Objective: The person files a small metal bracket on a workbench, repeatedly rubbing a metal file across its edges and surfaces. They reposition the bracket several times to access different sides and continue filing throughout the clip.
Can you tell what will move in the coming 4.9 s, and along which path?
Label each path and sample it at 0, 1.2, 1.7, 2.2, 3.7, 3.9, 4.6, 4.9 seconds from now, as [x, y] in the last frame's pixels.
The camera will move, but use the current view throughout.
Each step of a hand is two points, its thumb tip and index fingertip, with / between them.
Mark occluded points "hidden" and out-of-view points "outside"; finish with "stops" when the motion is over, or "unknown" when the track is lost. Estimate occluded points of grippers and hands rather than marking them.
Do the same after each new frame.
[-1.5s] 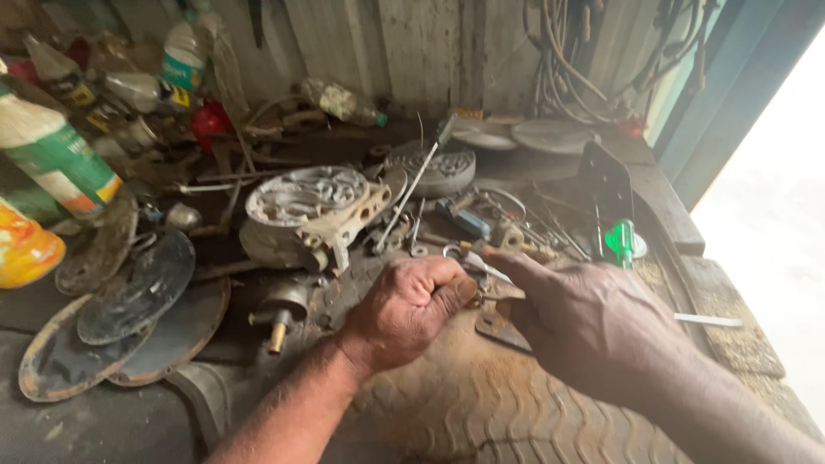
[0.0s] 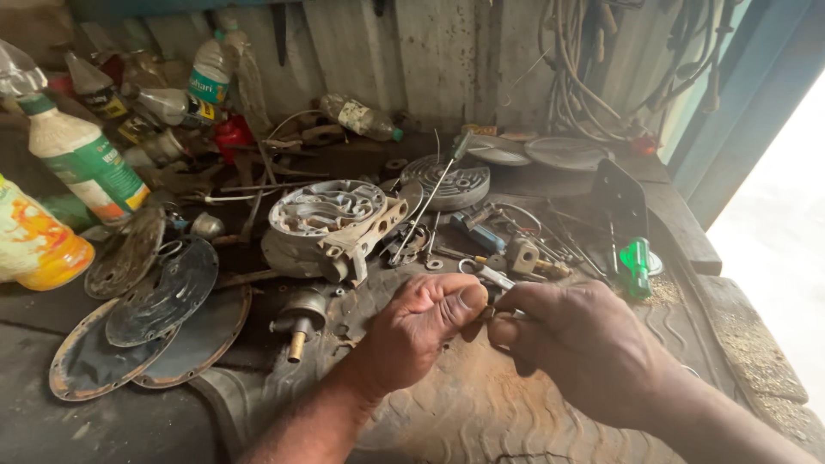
small metal lever bracket: [487, 312] hidden [484, 298] hidden [473, 300] [469, 300] [468, 296] [469, 302]
thin file with yellow and white handle: [522, 316] [528, 334] [587, 310] [552, 326] [544, 316] [542, 315] [532, 328] [517, 339]
left hand: [479, 290]/[469, 334] [476, 294]/[485, 294] [464, 304]/[482, 288] [478, 294]/[457, 322] [457, 283]/[457, 325] [453, 283]/[449, 326] [452, 273]/[460, 299] [465, 274]/[468, 296]
right hand: [496, 319]/[504, 333] [467, 342]/[468, 327] [484, 335]/[502, 313] [497, 315]/[521, 352] [499, 320]/[509, 309] [498, 322]/[506, 308] [482, 328]/[488, 311] [467, 333]/[484, 317]

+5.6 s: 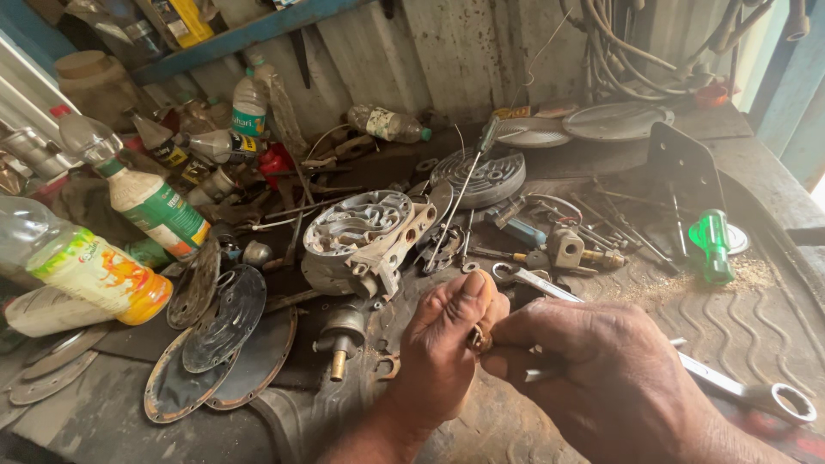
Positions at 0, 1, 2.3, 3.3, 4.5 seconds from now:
small metal lever bracket: [477, 338] [477, 335] [506, 275] [530, 277] [497, 277]
thin file with yellow and white handle: [536, 366] [541, 361] [604, 249] [602, 251] [537, 250]
left hand: [473, 277]/[478, 331] [464, 277]/[484, 324] [493, 279]/[502, 269] [509, 286]/[513, 273] [504, 289]/[487, 234]
right hand: [496, 376]/[495, 347] [495, 368]/[497, 337] [562, 251]/[562, 261] [568, 277]/[550, 252] [538, 267]/[539, 258]

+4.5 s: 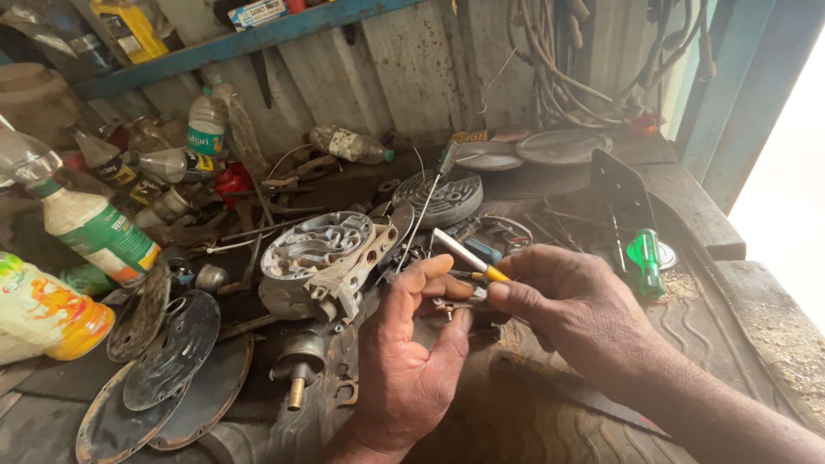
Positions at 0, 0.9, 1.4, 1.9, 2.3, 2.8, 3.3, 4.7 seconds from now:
small metal lever bracket: [456, 303] [467, 299] [453, 307] [484, 391] stops
thin file with yellow and white handle: [495, 275] [537, 243] [534, 248] [593, 225] [555, 237] [545, 293] [624, 236] hidden
silver combination wrench: [571, 345] [571, 345] [571, 345] [571, 345] [571, 345] [616, 320] [645, 305] hidden
left hand: [464, 314]/[447, 261] [462, 314]/[412, 226] [467, 317]/[422, 228] [292, 259]/[365, 224] [451, 284]/[418, 248] [466, 314]/[465, 291] [440, 287]/[436, 292] [499, 329]/[491, 318]
right hand: [496, 291]/[498, 282] [541, 266]/[522, 251] [544, 279]/[520, 257] [617, 216]/[581, 201] [545, 280]/[553, 273] [570, 314]/[582, 316] [630, 262]/[638, 263] [508, 347]/[499, 309]

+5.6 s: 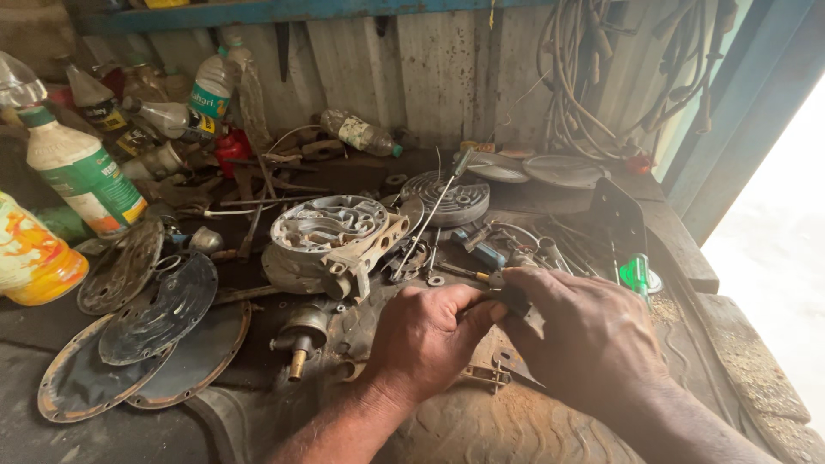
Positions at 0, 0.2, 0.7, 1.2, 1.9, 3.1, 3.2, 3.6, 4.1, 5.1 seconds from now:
dark slotted metal disc: [411, 213] [411, 213] [411, 213] [411, 213] [411, 213] hidden hidden hidden [413, 208] outside
small dark valve with brass tip: [511, 299] [514, 298] [550, 283] [579, 261] hidden [545, 291] [549, 296] [554, 287] [555, 287] hidden
left hand: [509, 303]/[494, 298] [499, 303]/[495, 294] [472, 276]/[464, 263] [499, 399]/[483, 351] [469, 314]/[458, 322] [398, 266]/[391, 258] [400, 270]/[391, 259] [389, 269]/[388, 250] [384, 275]/[385, 275] [449, 440]/[423, 403]
right hand: [498, 316]/[501, 272] [496, 318]/[506, 267] [515, 283]/[519, 245] [556, 262]/[578, 251] [515, 287]/[496, 283] [540, 292]/[534, 283] [544, 290]/[537, 281] [554, 291]/[548, 280] [557, 291]/[545, 280] [587, 280]/[588, 260]

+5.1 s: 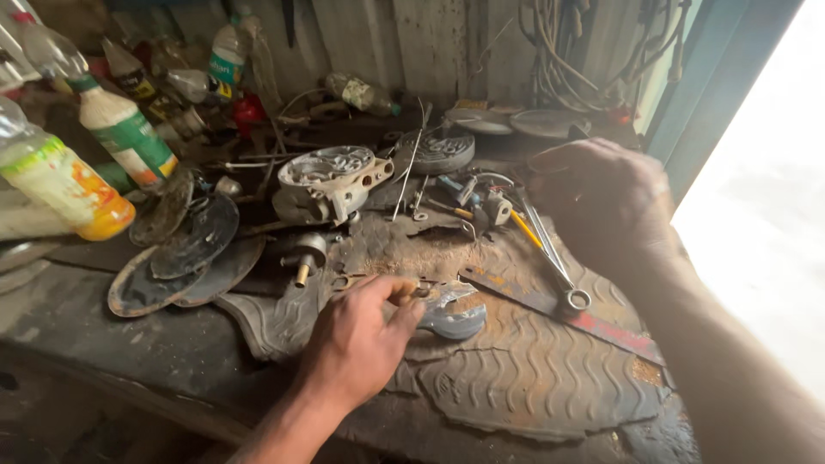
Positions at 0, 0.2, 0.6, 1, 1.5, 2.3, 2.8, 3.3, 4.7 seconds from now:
wide rusty hacksaw blade: [561, 314] [561, 314] [558, 317] hidden hidden [619, 378] [625, 389] [590, 376] [664, 443]
dark slotted metal disc: [449, 311] [447, 312] [439, 312] [440, 331] [464, 357] [462, 370] [458, 375] [459, 379] [464, 378]
left hand: [422, 301]/[408, 286] [420, 333]/[395, 294] [419, 341]/[406, 306] [425, 341]/[416, 322] [453, 377]/[444, 340] [446, 382]/[447, 353] [448, 380]/[451, 349] [442, 381]/[437, 361] [446, 379]/[452, 344]
right hand: [539, 184]/[541, 169] [555, 230]/[552, 233] [525, 309]/[530, 308] [502, 281]/[522, 273] [608, 295]/[590, 272] [607, 413]/[551, 383] [559, 372]/[510, 357] [540, 375]/[509, 352] outside/[551, 411]

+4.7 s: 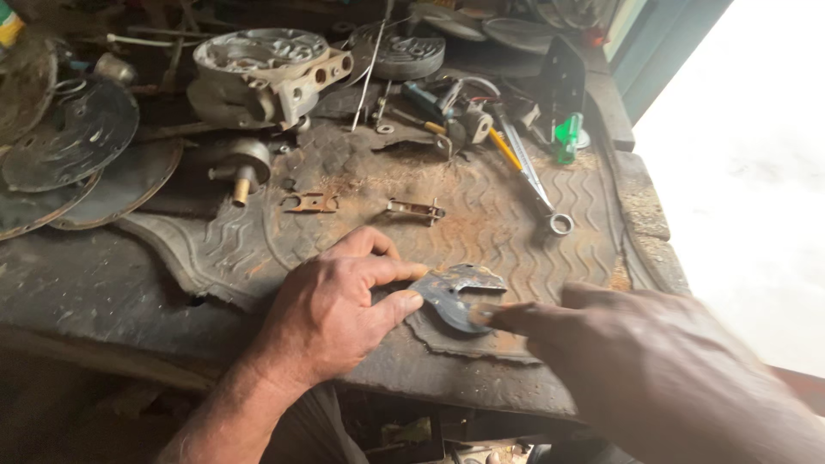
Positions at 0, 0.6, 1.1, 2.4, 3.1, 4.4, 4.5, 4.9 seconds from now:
wide rusty hacksaw blade: [632, 348] [612, 347] [608, 337] [637, 324] [594, 312] [619, 327] [606, 352] [623, 342]
left hand: [420, 302]/[422, 265] [407, 300]/[416, 272] [418, 298]/[419, 271] [413, 295]/[414, 267] [412, 294]/[401, 253] [414, 296]/[412, 266] stops
right hand: [569, 437]/[518, 328] [509, 401]/[482, 319] [530, 335]/[480, 303] [560, 324]/[534, 292] [508, 303]/[496, 291] [559, 335]/[519, 301] [548, 335]/[483, 296] [544, 336]/[523, 306]

